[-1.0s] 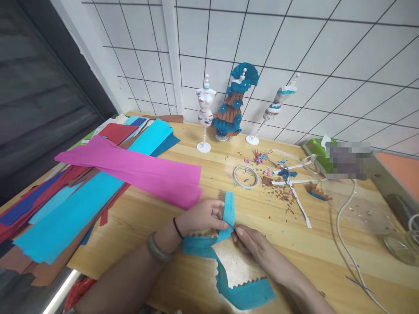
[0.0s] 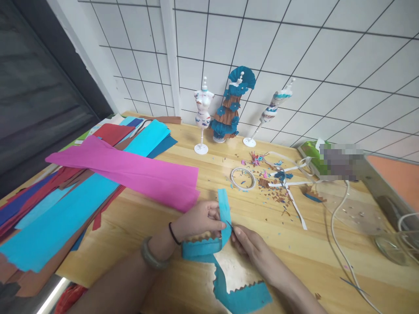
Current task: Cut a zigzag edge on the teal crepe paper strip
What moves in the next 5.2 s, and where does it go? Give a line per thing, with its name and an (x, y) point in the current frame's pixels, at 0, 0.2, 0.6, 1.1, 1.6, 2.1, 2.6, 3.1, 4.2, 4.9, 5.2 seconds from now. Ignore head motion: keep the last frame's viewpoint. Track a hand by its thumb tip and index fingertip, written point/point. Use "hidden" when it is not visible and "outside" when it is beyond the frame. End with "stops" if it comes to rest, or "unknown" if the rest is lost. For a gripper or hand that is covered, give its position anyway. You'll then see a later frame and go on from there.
teal crepe paper strip: (213, 248) (214, 248) (225, 251) (222, 253) (228, 251) (228, 249) (229, 249) (227, 253) (224, 271) (223, 273) (221, 275)
small thread snips: (234, 230) (234, 229) (237, 228) (236, 228) (238, 224) (239, 223) (239, 222) (249, 224) (237, 242) (235, 248) (232, 250)
left hand: (232, 228)/(226, 224) (233, 228)/(226, 223) (233, 229)/(228, 207) (231, 221)/(226, 204) (233, 224)/(228, 206) (234, 222)/(227, 207) (234, 220)/(227, 208) (231, 219)/(225, 223) (232, 243)/(237, 216) (230, 251)/(236, 215) (228, 254)/(234, 218)
right hand: (234, 227)/(238, 247) (235, 226)/(237, 247) (236, 223)/(236, 244) (236, 225)/(239, 245) (239, 222)/(237, 240) (240, 222)/(237, 239) (240, 221)/(239, 239) (248, 222)/(238, 226) (239, 242)/(241, 259) (235, 248)/(236, 263) (234, 249)/(231, 261)

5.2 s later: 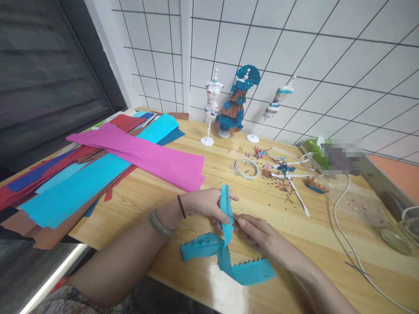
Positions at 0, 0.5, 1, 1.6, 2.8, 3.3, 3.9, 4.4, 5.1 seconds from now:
teal crepe paper strip: (225, 247) (220, 237) (217, 235) (219, 237) (220, 236) (222, 236) (232, 242) (237, 237) (243, 238)
small thread snips: (236, 222) (241, 216) (240, 218) (238, 219) (238, 219) (239, 218) (242, 215) (247, 212) (251, 215)
left hand: (232, 225)/(238, 199) (237, 213)/(243, 200) (236, 219)/(241, 201) (238, 224)/(236, 207) (237, 216)/(237, 207) (238, 214)/(236, 206) (239, 214)/(239, 201) (242, 210)/(238, 210) (243, 204)/(239, 210)
right hand: (238, 218)/(235, 233) (243, 212)/(238, 226) (242, 213)/(237, 228) (238, 216)/(241, 232) (238, 215)/(242, 234) (240, 213)/(242, 233) (242, 211)/(244, 231) (245, 206)/(239, 222) (246, 203)/(241, 218)

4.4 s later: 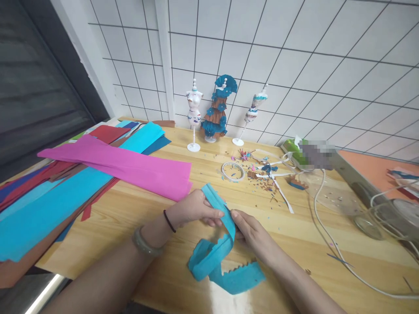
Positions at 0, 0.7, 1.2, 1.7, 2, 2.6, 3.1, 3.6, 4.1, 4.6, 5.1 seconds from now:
teal crepe paper strip: (225, 244) (230, 245) (230, 243) (225, 240) (222, 242) (210, 240) (210, 241) (211, 241) (211, 240) (218, 241) (211, 239)
small thread snips: (233, 216) (237, 219) (237, 216) (240, 208) (242, 214) (231, 217) stops
left hand: (228, 216)/(225, 215) (228, 209)/(226, 215) (229, 211)/(227, 218) (227, 210)/(226, 218) (226, 204)/(227, 204) (227, 214)/(227, 207) (227, 220)/(225, 213) (227, 222)/(226, 212) (228, 221)/(226, 213) (229, 221)/(227, 212) (228, 217)/(226, 211)
right hand: (230, 211)/(226, 228) (231, 207)/(228, 224) (234, 206)/(233, 223) (235, 205)/(232, 214) (224, 217)/(230, 220) (232, 212)/(226, 227) (229, 214)/(228, 233) stops

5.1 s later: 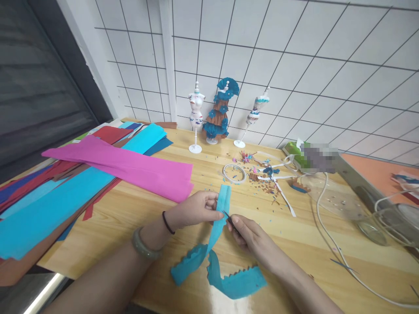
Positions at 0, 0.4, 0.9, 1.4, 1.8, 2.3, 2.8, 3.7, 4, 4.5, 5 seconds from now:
teal crepe paper strip: (212, 241) (217, 244) (219, 245) (214, 242) (209, 241) (209, 241) (210, 241) (222, 251) (222, 251) (227, 251) (232, 253)
left hand: (229, 219)/(227, 213) (228, 222)/(226, 214) (228, 224)/(228, 216) (229, 222)/(228, 215) (228, 219)/(229, 214) (228, 221)/(229, 216) (228, 222)/(230, 217) (229, 217)/(228, 212) (227, 217)/(227, 200) (227, 216)/(226, 201) (229, 215)/(227, 204)

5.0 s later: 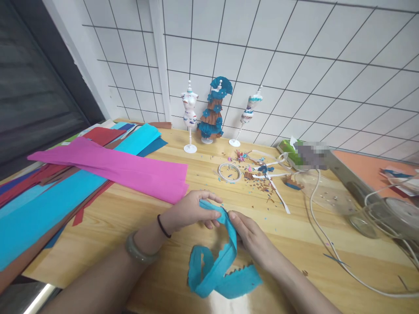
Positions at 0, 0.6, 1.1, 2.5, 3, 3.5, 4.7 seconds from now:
small thread snips: (231, 220) (231, 218) (233, 211) (226, 221) (226, 222) (226, 222) (229, 221)
right hand: (229, 213)/(223, 230) (229, 212)/(224, 230) (229, 208)/(223, 221) (225, 217)/(228, 236) (225, 218)/(228, 238) (226, 217)/(227, 237) (227, 214)/(216, 230)

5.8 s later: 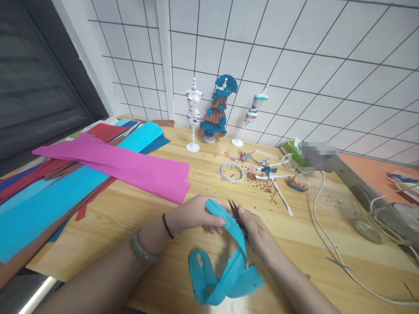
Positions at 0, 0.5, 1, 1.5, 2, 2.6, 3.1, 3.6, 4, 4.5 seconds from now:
teal crepe paper strip: (238, 259) (232, 259) (227, 261) (222, 262) (226, 260) (235, 260) (234, 260) (234, 260) (232, 260) (222, 260)
small thread snips: (236, 214) (237, 218) (227, 222) (225, 224) (227, 221) (230, 219) (231, 217) (231, 215) (233, 212) (237, 214)
left hand: (228, 225)/(232, 215) (224, 207)/(221, 211) (223, 223)/(225, 209) (222, 226)/(225, 209) (224, 219)/(226, 207) (225, 217)/(226, 205) (227, 219)/(228, 208) (226, 220)/(227, 208) (226, 221)/(227, 198) (224, 212)/(220, 210)
right hand: (237, 206)/(225, 224) (223, 222)/(230, 230) (227, 220)/(232, 242) (224, 223)/(212, 234) (226, 217)/(219, 235) (228, 216)/(218, 231) (229, 213)/(221, 231) (230, 211)/(227, 231) (233, 210)/(226, 222) (226, 216)/(226, 225)

